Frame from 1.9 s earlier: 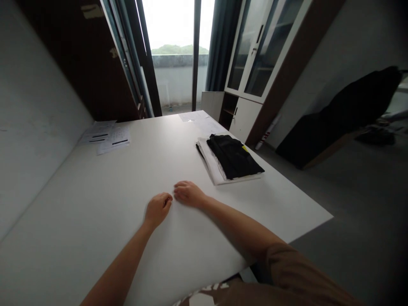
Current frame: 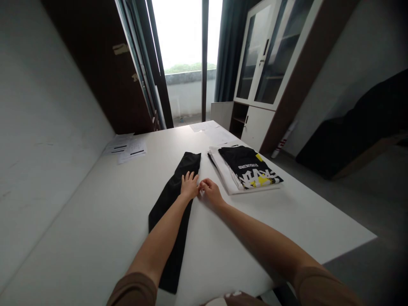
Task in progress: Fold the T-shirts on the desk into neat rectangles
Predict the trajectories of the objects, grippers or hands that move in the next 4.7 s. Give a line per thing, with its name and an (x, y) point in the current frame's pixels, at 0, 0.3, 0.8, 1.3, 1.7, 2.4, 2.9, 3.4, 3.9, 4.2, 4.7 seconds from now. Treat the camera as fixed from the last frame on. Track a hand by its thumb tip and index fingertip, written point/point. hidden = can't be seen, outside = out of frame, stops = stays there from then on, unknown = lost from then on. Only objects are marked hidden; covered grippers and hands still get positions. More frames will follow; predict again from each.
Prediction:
plain black T-shirt: (172, 200) (135, 209) (54, 229) (29, 253) stops
black T-shirt with yellow and white print: (250, 167) (250, 167) (252, 168) (252, 166) (246, 166) (169, 200) (152, 202) (69, 225) (59, 236) stops
left hand: (200, 184)/(199, 177) (165, 187)/(164, 180) (91, 218)/(92, 214) (105, 209)/(107, 207) (119, 206)/(120, 204) (167, 198)/(169, 194) (174, 190)/(171, 181) (91, 220)/(93, 216) (69, 255)/(72, 252) (90, 250)/(95, 244) (98, 236)/(100, 236)
right hand: (202, 183)/(201, 187) (199, 185)/(199, 187) (222, 159)/(223, 157) (229, 157)/(234, 155) (221, 154)/(221, 154) (189, 185)/(189, 192) (194, 184)/(194, 192) (189, 188)/(191, 194) (228, 162)/(231, 160) (230, 154)/(230, 155) (232, 158)/(232, 158)

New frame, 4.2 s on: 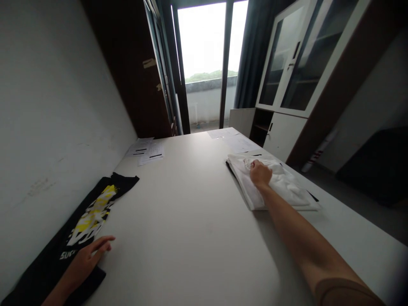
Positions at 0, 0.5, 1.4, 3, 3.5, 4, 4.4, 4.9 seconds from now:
wrinkled white T-shirt: (275, 180) (277, 181) (280, 183) (145, 234) (104, 228) (109, 227) (118, 226) (118, 226)
white T-shirt: (249, 193) (249, 193) (249, 193) (249, 193) (273, 183) (259, 179) (197, 219) (205, 213)
left hand: (109, 245)/(114, 239) (117, 232)/(119, 232) unknown
right hand: (253, 164)/(253, 165) (255, 168)/(255, 168) (255, 171)/(256, 170) (215, 182)/(213, 181) (233, 172)/(237, 169) (215, 170)/(213, 174) (189, 232)/(192, 237) (234, 179)/(232, 182)

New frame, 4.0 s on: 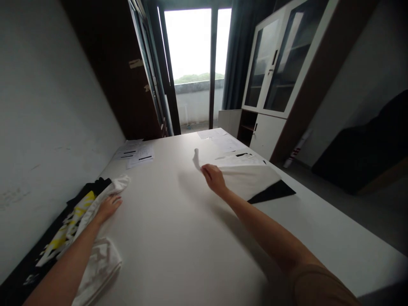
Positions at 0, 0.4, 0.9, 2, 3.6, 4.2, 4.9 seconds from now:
wrinkled white T-shirt: (93, 235) (101, 232) (101, 232) (101, 232) (101, 232) hidden hidden
white T-shirt: (242, 177) (185, 219) (192, 212) (109, 231) (66, 237) stops
plain black garment: (273, 190) (273, 190) (273, 190) (273, 190) (188, 211) (128, 235) (107, 248)
right hand: (203, 170)/(202, 174) (179, 232)/(182, 237) (222, 177)/(221, 181) (217, 178)/(215, 179) (231, 178)/(227, 182) (219, 184)/(219, 190) (201, 195)/(199, 194)

